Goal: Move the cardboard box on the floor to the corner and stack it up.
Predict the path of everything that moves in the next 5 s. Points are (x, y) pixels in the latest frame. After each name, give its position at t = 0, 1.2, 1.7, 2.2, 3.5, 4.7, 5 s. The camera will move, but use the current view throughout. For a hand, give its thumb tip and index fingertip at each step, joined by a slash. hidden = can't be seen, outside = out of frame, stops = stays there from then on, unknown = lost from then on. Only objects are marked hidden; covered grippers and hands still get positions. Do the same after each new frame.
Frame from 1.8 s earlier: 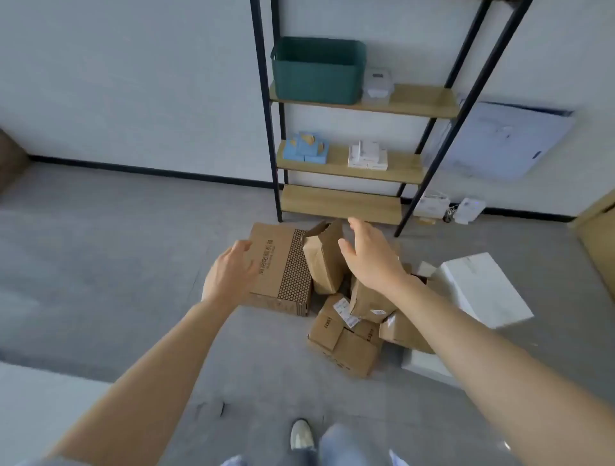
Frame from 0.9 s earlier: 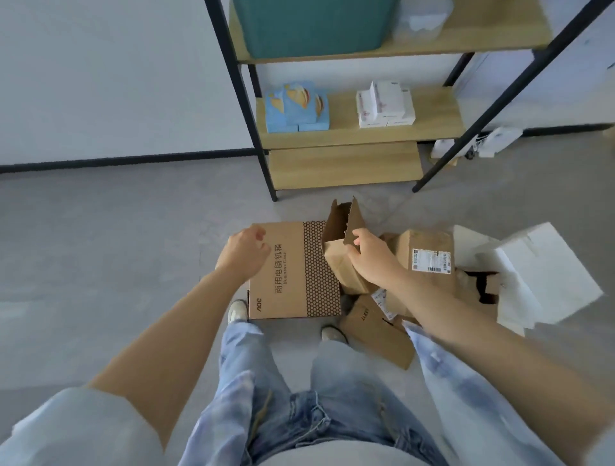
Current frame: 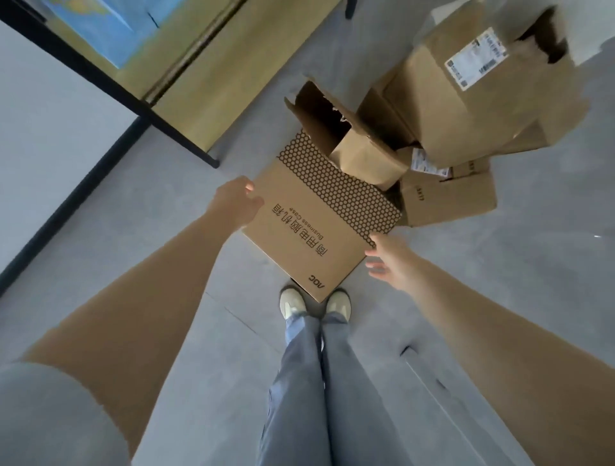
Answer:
AOC cardboard box with honeycomb pattern: (317, 216) (310, 237) (310, 264) (277, 299) outside outside outside
left hand: (258, 195)/(252, 184) (263, 204)/(244, 197) (217, 232)/(193, 228) (15, 350)/outside outside outside outside
right hand: (372, 239)/(372, 242) (369, 241)/(369, 258) (397, 255)/(411, 268) (483, 228)/(493, 207) unknown

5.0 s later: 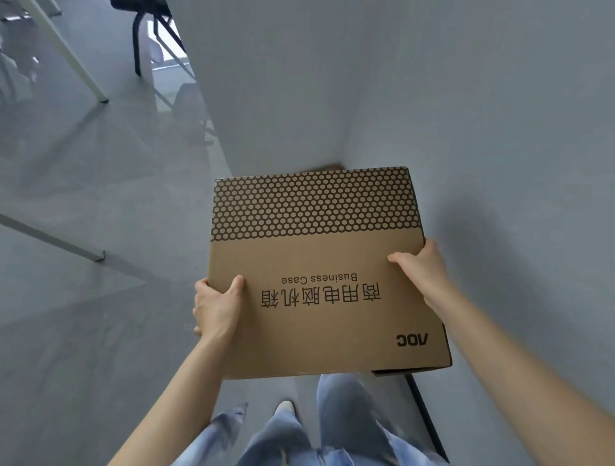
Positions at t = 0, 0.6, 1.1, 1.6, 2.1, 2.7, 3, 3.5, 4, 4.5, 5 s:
AOC cardboard box with honeycomb pattern: (322, 271) (311, 218) (310, 223) (316, 218) (317, 200) (318, 191) (318, 191) (318, 191) (318, 191) hidden hidden
left hand: (236, 274)/(214, 280) (266, 210)/(250, 218) (267, 213)/(254, 214) (272, 205)/(261, 203) (280, 192)/(272, 190) (306, 172)/(300, 170) (337, 157)/(338, 154) (369, 221)/(383, 214) outside outside unknown
right hand: (389, 254)/(411, 242) (347, 173)/(359, 163) (349, 188)/(364, 181) (370, 202)/(376, 224) (368, 192)/(372, 199) (373, 182)/(373, 189) (386, 174)/(388, 174) (417, 264)/(429, 257) outside outside unknown

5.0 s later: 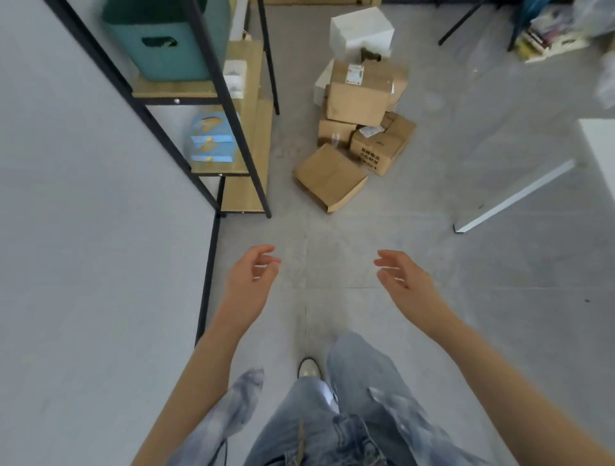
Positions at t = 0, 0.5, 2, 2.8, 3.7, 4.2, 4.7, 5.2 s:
flat plain taped cardboard box: (331, 178) (331, 178) (328, 169) (362, 27) (362, 6) (292, 161) (244, 435) outside
left hand: (273, 263)/(277, 250) (299, 119)/(302, 118) (307, 155)/(300, 155) (316, 14)/(302, 19) (329, 38)/(313, 51) (325, 238)/(316, 267) outside outside
right hand: (381, 272)/(378, 254) (381, 128)/(378, 128) (347, 179)/(350, 184) (403, 35)/(419, 43) outside (319, 104)/(303, 82) (232, 321)/(193, 292) outside

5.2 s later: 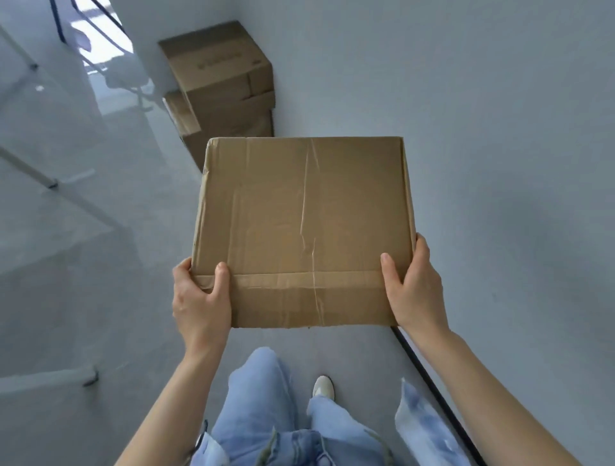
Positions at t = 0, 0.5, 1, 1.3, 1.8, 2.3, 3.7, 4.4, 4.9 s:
flat plain taped cardboard box: (306, 231) (210, 97) (210, 19) outside (196, 12) (206, 33) (203, 15) (203, 15) hidden
left hand: (217, 262)/(196, 258) (144, 123)/(127, 128) (168, 48)/(157, 57) (165, 24)/(154, 34) (172, 37)/(162, 45) (178, 49)/(173, 59) outside outside (244, 141)/(248, 143)
right hand: (386, 253)/(417, 231) (272, 103)/(298, 91) (255, 12)/(274, 9) outside (226, 7)/(242, 5) (247, 39)/(265, 51) outside/(237, 10) (230, 33)/(242, 36) (211, 180)/(230, 193)

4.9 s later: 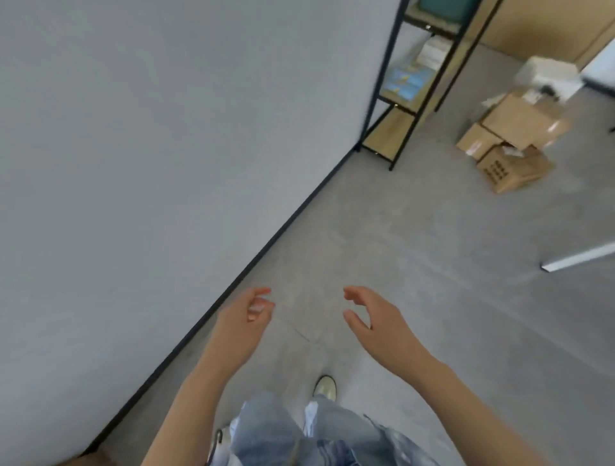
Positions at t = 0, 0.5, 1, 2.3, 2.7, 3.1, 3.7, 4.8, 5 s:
cardboard box with white shipping label: (519, 120) (519, 120) (519, 120) (519, 120) (519, 120) (514, 129) (535, 104) (582, 18) (577, 21)
left hand: (267, 312)/(275, 297) (412, 153)/(421, 142) (526, 63)/(532, 61) (579, 49)/(579, 51) (538, 76)/(528, 77) unknown
right hand: (345, 310)/(343, 289) (496, 181)/(495, 170) (582, 96)/(582, 95) outside (589, 92)/(590, 89) (564, 114)/(558, 118) (597, 78)/(585, 90) outside outside

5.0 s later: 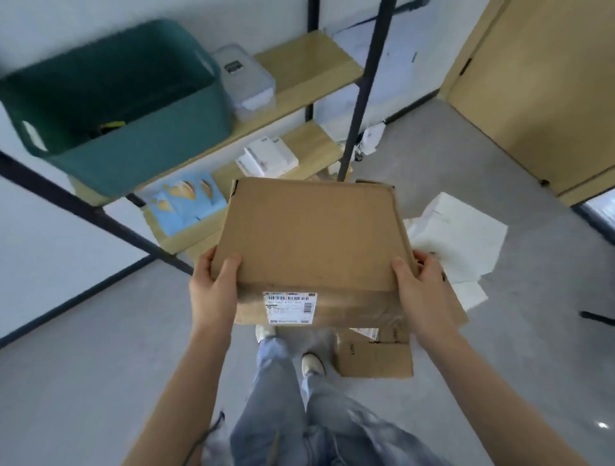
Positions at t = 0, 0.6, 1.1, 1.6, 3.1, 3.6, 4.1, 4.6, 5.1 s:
cardboard box with white shipping label: (312, 250) outside outside outside hidden outside outside outside outside
left hand: (232, 258)/(227, 245) outside outside unknown
right hand: (400, 252)/(412, 245) (26, 407)/(48, 375) outside outside unknown

